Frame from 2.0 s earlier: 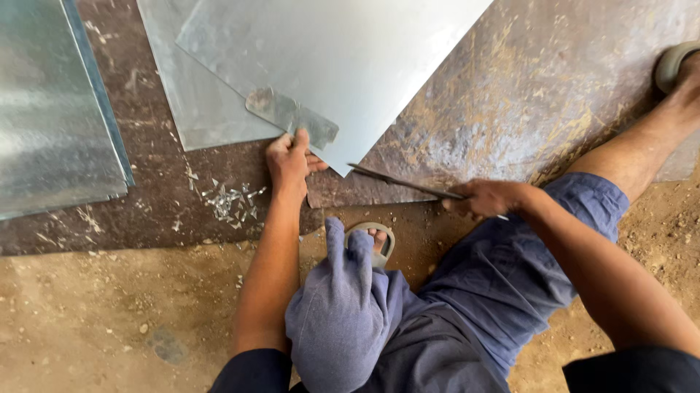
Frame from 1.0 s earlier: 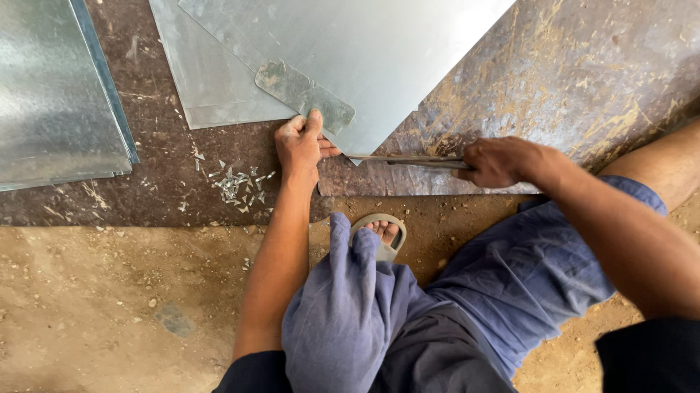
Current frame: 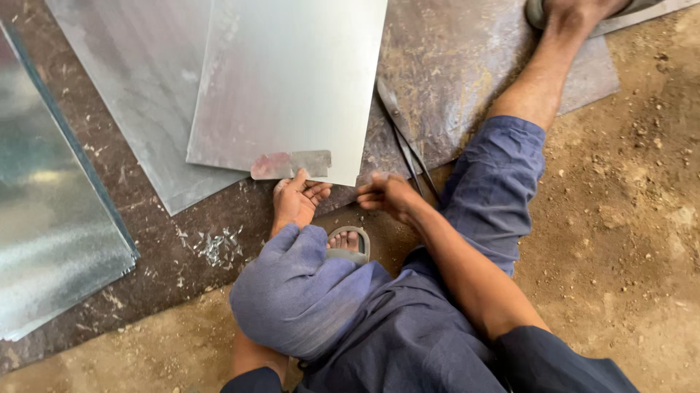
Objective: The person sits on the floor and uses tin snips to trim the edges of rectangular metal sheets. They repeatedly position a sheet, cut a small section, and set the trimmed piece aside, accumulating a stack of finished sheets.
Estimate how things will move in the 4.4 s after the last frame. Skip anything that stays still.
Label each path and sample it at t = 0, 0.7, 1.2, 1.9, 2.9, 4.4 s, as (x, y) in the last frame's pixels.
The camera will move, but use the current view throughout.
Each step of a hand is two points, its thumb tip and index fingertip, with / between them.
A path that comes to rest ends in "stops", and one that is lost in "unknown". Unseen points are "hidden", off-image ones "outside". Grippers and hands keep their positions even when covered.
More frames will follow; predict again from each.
small notched metal template: (291, 165) (313, 170) (310, 197) stops
rectangular metal sheet: (290, 71) (303, 72) (325, 57) (330, 68) (181, 66) (123, 95)
rectangular metal sheet: (46, 196) (46, 196) (46, 196) (46, 196) (46, 196) outside
left hand: (298, 168)/(308, 174) (323, 174)/(331, 183) (317, 225)/(323, 228) (306, 188)/(306, 182) (252, 158)/(255, 151) (75, 275)/(63, 295)
right hand: (375, 169)/(368, 180) (383, 158)/(381, 161) (391, 139)/(390, 136) (401, 152)/(411, 139) (398, 183)/(392, 180) (481, 150)/(482, 152)

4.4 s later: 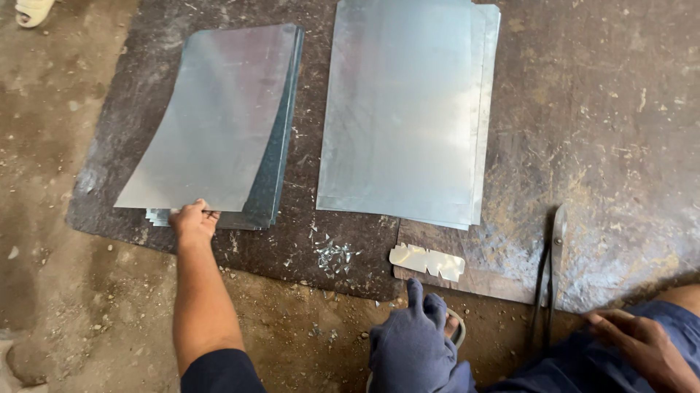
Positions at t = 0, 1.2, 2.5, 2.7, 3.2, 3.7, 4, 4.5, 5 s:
small notched metal template: (427, 262) (427, 262) (430, 259) (451, 245) (442, 249) (442, 250) (442, 250) (435, 249) (428, 253)
rectangular metal sheet: (213, 120) (383, 123) (395, 154) (392, 151) (392, 159) (390, 165) (390, 165) (398, 153) (386, 156)
left hand: (204, 199)/(184, 207) (365, 202)/(357, 176) (409, 279)/(421, 253) (429, 266)/(441, 245) (426, 268)/(435, 257) (429, 271)/(437, 259) (430, 267)/(437, 258) (447, 294)/(445, 277) (432, 260)/(435, 256)
right hand: (594, 319)/(592, 320) (460, 202)/(460, 204) (449, 269)/(456, 252) (449, 269)/(457, 250) (448, 271)/(457, 254) (452, 273)/(459, 257) (452, 272)/(460, 256) (458, 258)/(462, 254) (476, 277)/(488, 274)

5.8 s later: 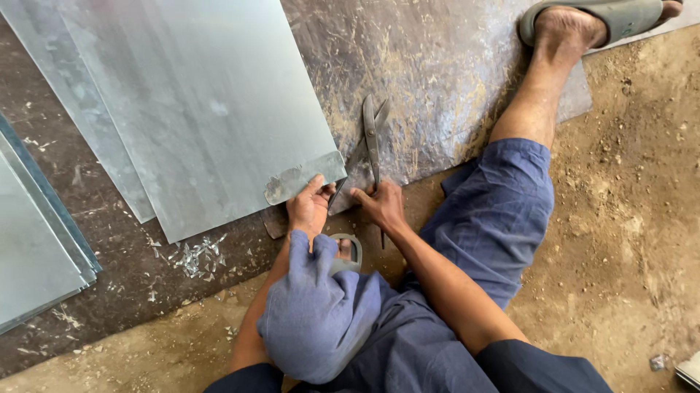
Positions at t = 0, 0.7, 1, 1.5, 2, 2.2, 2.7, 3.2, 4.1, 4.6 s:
tin snips: (371, 158) (377, 148) (385, 181) (368, 201) (366, 197) (366, 197) (366, 195) (364, 187) (381, 182) (357, 191)
small notched metal template: (305, 178) (292, 182) (292, 179) (306, 165) (309, 165) (309, 165) (310, 163) (296, 156) (250, 174) (245, 176)
rectangular metal sheet: (206, 104) (201, 103) (198, 101) (203, 99) (204, 112) (204, 111) (209, 110) (217, 114) (205, 99) (252, 111)
left hand: (318, 176)/(316, 168) (303, 180)/(304, 174) (306, 177)/(308, 173) (320, 163)/(324, 159) (324, 164)/(328, 163) (324, 165)/(329, 163) (323, 161)/(330, 158) (302, 154)/(328, 150) (265, 176)/(258, 168) (258, 179)/(265, 188)
right hand: (352, 191)/(371, 202) (375, 175)/(376, 175) (373, 213)/(380, 230) (379, 253)/(373, 258) (375, 244)/(378, 252) (376, 241)/(385, 256) (376, 238)/(379, 250) (373, 230)/(384, 248) (419, 221)/(414, 218) (408, 195)/(414, 196)

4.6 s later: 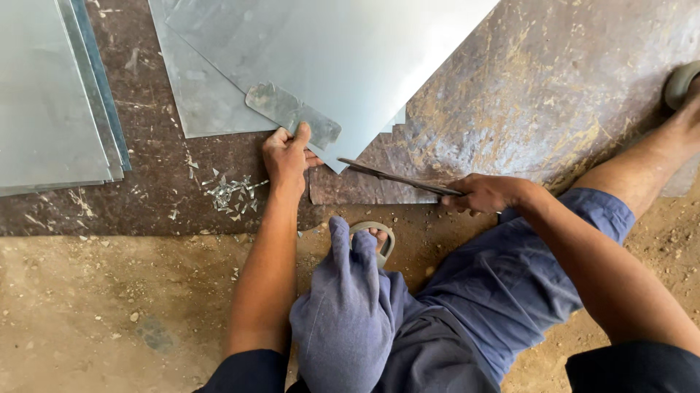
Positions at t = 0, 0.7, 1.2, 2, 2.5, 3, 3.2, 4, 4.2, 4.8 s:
tin snips: (400, 179) (399, 169) (412, 196) (482, 146) stops
small notched metal template: (293, 116) (294, 115) (291, 110) (334, 131) (341, 136) (343, 141) (325, 167) (360, 181) stops
rectangular metal sheet: (328, 49) (327, 64) (324, 45) (362, 18) (381, 31) (378, 32) (377, 22) outside outside outside
left hand: (306, 125)/(308, 136) (308, 125)/(309, 138) (300, 115)/(301, 127) (331, 126)/(329, 131) (355, 136)/(352, 144) (349, 135)/(352, 142) (329, 162)/(334, 174) (344, 114)/(353, 114) (346, 128)/(357, 135) (294, 100)/(303, 105)
right hand: (444, 200)/(447, 201) (443, 177)/(471, 186) (425, 230)/(422, 241) (387, 153)/(380, 158) (328, 147)/(324, 147) (394, 147)/(388, 152) (406, 142)/(399, 142) (432, 124)/(438, 92) (412, 132)/(404, 135) (410, 148)/(405, 151)

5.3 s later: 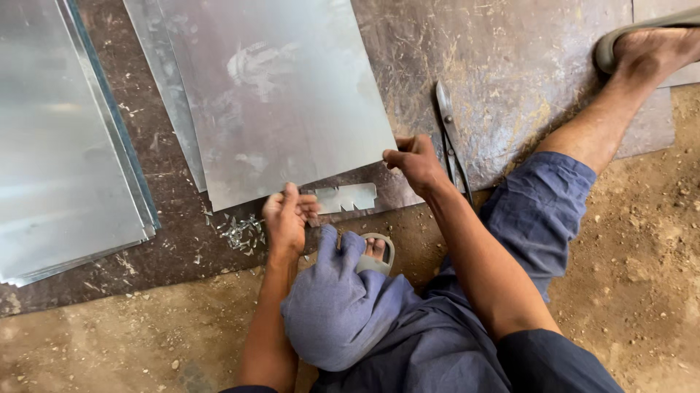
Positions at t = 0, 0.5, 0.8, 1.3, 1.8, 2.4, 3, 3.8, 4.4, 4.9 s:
tin snips: (450, 140) (450, 140) (450, 140) (450, 140) (450, 140) (450, 140) (450, 140) (450, 140) (440, 164) (420, 182)
small notched metal template: (342, 199) (348, 212) (359, 162) (362, 173) (362, 174) (363, 174) (363, 174) (357, 177) (356, 177) (356, 153)
rectangular metal sheet: (279, 87) (277, 90) (278, 96) (274, 101) (272, 106) (277, 106) (278, 107) (285, 90) (282, 95) (275, 86)
left hand: (299, 190)/(305, 195) (348, 214)/(350, 195) (353, 175)/(355, 152) (360, 196)/(365, 181) (362, 198)/(364, 183) (364, 190)/(367, 181) (363, 192)/(367, 181) (374, 180)/(374, 172) (373, 185)/(370, 175) (372, 156)/(376, 153)
right hand: (387, 161)/(384, 157) (386, 171)/(387, 162) (381, 189)/(382, 172) (381, 190)/(382, 177) (382, 191)/(383, 177) (386, 190)/(385, 175) (385, 189)/(386, 175) (396, 180)/(398, 178) (435, 208)/(436, 209) (417, 240)/(413, 251)

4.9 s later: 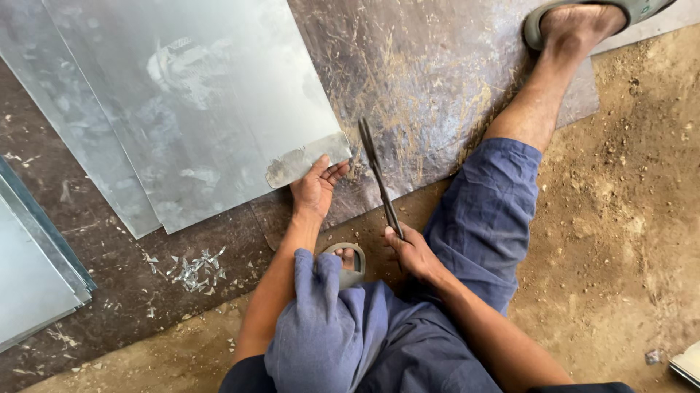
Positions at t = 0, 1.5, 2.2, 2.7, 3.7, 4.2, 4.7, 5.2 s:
tin snips: (380, 180) (365, 193) (364, 195) (392, 193) (349, 201) (344, 201) (348, 224) (399, 138)
small notched metal template: (308, 160) (297, 159) (296, 160) (269, 178) (230, 182) (229, 181) (228, 179) (214, 167)
rectangular metal sheet: (202, 96) (199, 108) (199, 110) (185, 109) (258, 129) (256, 130) (256, 121) (243, 74)
left hand: (325, 156)/(328, 151) (305, 157)/(328, 154) (304, 157)/(327, 155) (289, 180)/(276, 161) (244, 187)/(255, 201) (243, 187)/(256, 201) (242, 184)/(255, 197) (229, 169)/(240, 176)
right hand: (385, 232)/(382, 242) (372, 235)/(374, 248) (371, 236)/(379, 253) (406, 239)/(403, 242) (393, 207)/(394, 197) (387, 203)/(403, 195) (394, 247)/(405, 244) (392, 164)/(405, 157)

